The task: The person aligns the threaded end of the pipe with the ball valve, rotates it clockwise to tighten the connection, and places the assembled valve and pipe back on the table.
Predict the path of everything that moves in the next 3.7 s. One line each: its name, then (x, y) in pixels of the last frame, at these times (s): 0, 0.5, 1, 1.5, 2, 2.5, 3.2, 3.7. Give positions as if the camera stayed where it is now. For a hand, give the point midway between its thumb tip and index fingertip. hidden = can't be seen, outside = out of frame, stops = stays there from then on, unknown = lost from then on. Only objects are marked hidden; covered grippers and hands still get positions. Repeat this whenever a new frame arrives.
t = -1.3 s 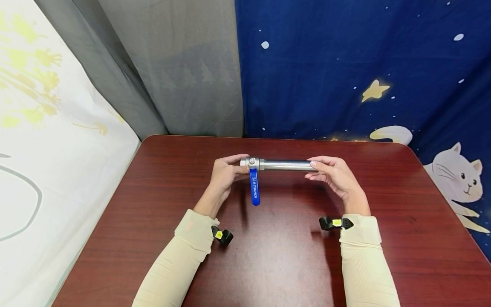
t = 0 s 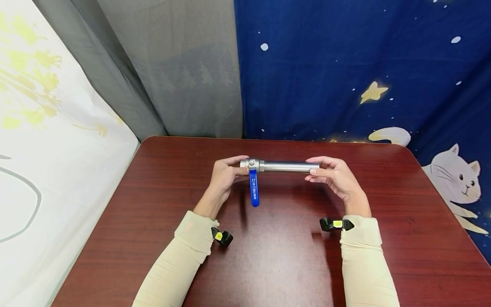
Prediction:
silver threaded metal pipe: (292, 167) (290, 167) (290, 168) (291, 166) (292, 168) (292, 167) (289, 168) (283, 174)
right hand: (304, 167) (303, 166) (303, 165) (302, 167) (304, 167) (304, 168) (300, 172) (292, 174)

